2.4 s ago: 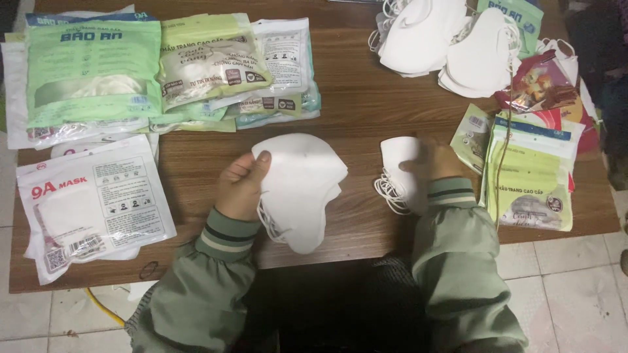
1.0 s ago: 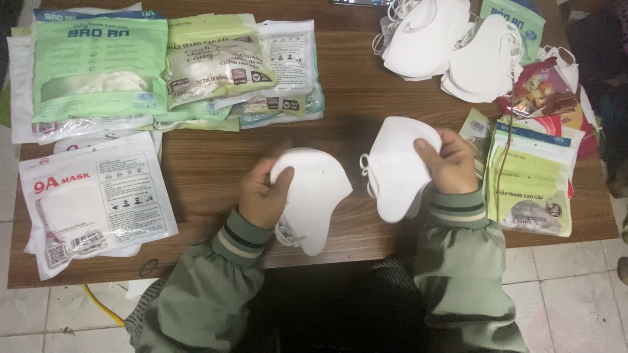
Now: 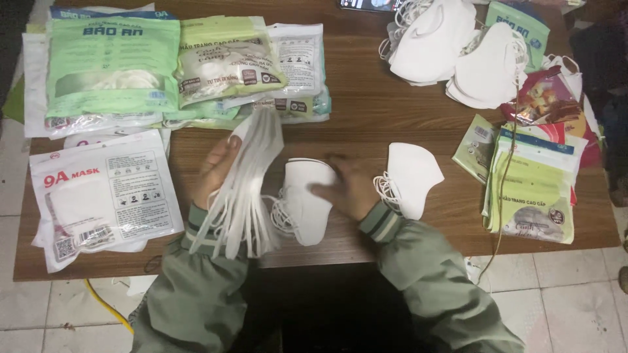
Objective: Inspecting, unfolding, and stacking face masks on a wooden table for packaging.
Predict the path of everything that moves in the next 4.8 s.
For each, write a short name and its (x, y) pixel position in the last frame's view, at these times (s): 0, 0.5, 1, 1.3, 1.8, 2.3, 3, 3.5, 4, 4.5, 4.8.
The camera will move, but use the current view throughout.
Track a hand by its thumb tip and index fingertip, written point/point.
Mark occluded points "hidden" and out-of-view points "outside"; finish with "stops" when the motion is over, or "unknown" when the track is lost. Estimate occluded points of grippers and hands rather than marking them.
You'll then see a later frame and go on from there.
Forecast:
thick stack of white face masks: (240, 184) (260, 197) (278, 197) (310, 199) (320, 195) (328, 198) (332, 211) (345, 231) (337, 231) (322, 214) (327, 214)
small stack of white face masks: (306, 201) (319, 200) (418, 180) (427, 178) stops
left hand: (234, 141)/(247, 138) (254, 152)/(263, 145) (271, 151)/(279, 145) (290, 167)/(289, 160) (294, 158)/(312, 165) (304, 161)/(306, 169) (331, 186)/(284, 133) (338, 201)/(333, 205) (323, 180)/(322, 209) (293, 163)/(311, 187) (296, 161)/(314, 186)
right hand: (304, 185)/(326, 155) (323, 197)/(333, 177) (421, 171)/(448, 146) (362, 177)/(359, 150) (323, 203)/(323, 187) (324, 191)/(324, 183) (335, 221)/(325, 199) (336, 210)/(326, 184) (330, 195)/(329, 168) (349, 188)/(337, 162) (346, 187)/(337, 179)

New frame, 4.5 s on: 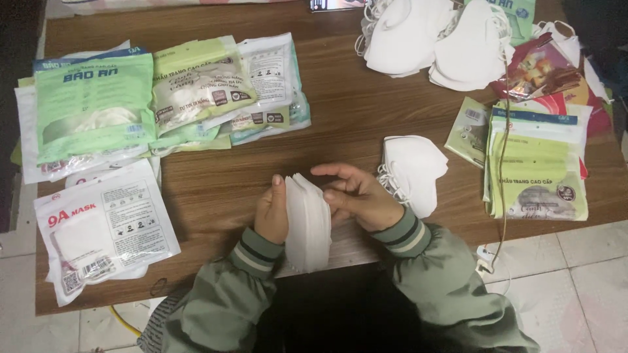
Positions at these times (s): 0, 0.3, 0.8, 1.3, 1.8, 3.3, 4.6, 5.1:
right hand: (326, 196)/(315, 171) (325, 195)/(317, 187) (323, 200)/(317, 188) (324, 196)/(317, 193) (324, 204)/(319, 191) (322, 213)/(315, 194) (322, 215)/(315, 188) (318, 213)/(308, 179)

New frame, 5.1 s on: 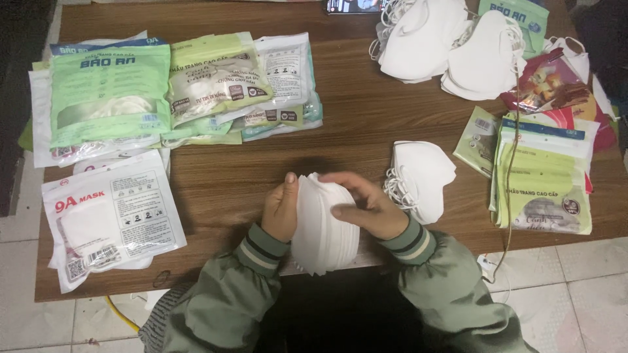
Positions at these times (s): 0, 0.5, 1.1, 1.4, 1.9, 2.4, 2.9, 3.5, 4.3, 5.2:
thick stack of white face masks: (325, 225) (325, 225) (326, 224) (328, 216) (395, 138) (297, 163) (253, 152) (259, 153) stops
single white face mask: hidden hidden hidden hidden (332, 206) (331, 220) (327, 194) (394, 170) stops
yellow-green mask pouch: (545, 191) (545, 191) (545, 191) (545, 191) (545, 191) (545, 191) (545, 191) (545, 191) (545, 191) (528, 186)
left hand: (287, 174)/(305, 200) (289, 174)/(307, 201) (291, 173)/(308, 200) (290, 176)/(309, 201) (303, 177)/(303, 172) (313, 181)/(292, 160) (271, 168)/(253, 153) (275, 170)/(252, 151) (273, 169)/(250, 145) (273, 169)/(257, 151)
right hand: (330, 212)/(321, 178) (332, 215)/(325, 187) (331, 213)/(324, 185) (330, 215)/(326, 171) (401, 159)/(410, 128) (333, 190)/(346, 158) (315, 216)/(313, 198) (461, 194)/(447, 181) (549, 217)/(574, 224) (539, 212)/(568, 215)

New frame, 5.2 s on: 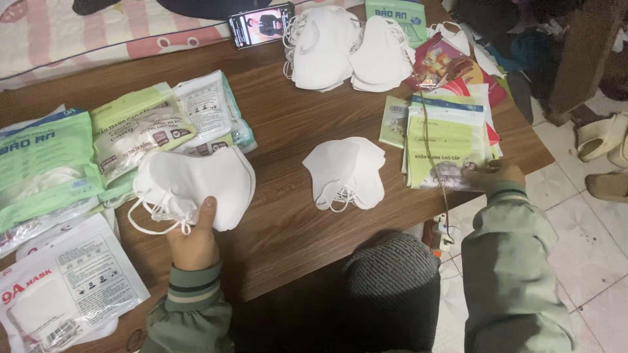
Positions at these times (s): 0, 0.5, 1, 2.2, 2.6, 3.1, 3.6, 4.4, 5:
thick stack of white face masks: (194, 188) (195, 189) (179, 189) (250, 195) (291, 159) (303, 153) (298, 156) (283, 204) (284, 212)
yellow-green mask pouch: (446, 152) (444, 156) (514, 75) (238, 245) (243, 236) (228, 236) (224, 220) stops
left hand: (210, 200)/(193, 188) (211, 201)/(195, 189) (196, 200)/(176, 188) (257, 204)/(239, 187) (276, 220)/(259, 211) (282, 234)/(274, 227) (268, 217)/(252, 219) (247, 211)/(243, 211) (240, 210)/(236, 204)
right hand: (464, 171)/(488, 167) (469, 169)/(484, 167) (529, 102)/(540, 90) (262, 206)/(258, 188) (295, 168)/(296, 154) (307, 165)/(310, 147) (305, 164)/(308, 147) (300, 200)/(291, 189) (299, 209)/(290, 199)

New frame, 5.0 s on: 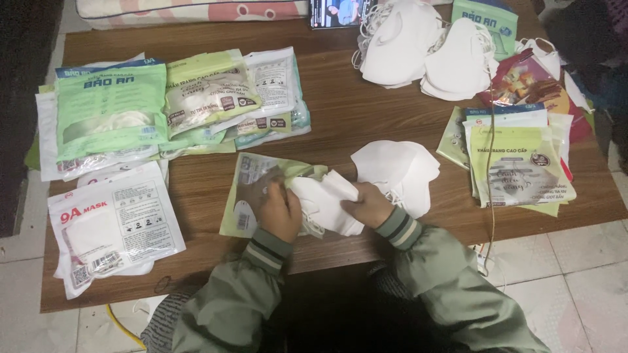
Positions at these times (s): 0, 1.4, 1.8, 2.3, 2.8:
thick stack of white face masks: (327, 203) (274, 222) (286, 227) (305, 235) (302, 214)
yellow-green mask pouch: (270, 198) (283, 216) (300, 210) (308, 219) (302, 202)
left hand: (289, 191)/(285, 184) (323, 209)/(323, 194) (330, 212)/(310, 180) (298, 195)/(297, 206) (258, 182)/(266, 184)
right hand: (342, 203)/(336, 191) (340, 219)/(337, 209) (343, 220)/(340, 209) (336, 193)/(337, 180) (320, 198)/(319, 193)

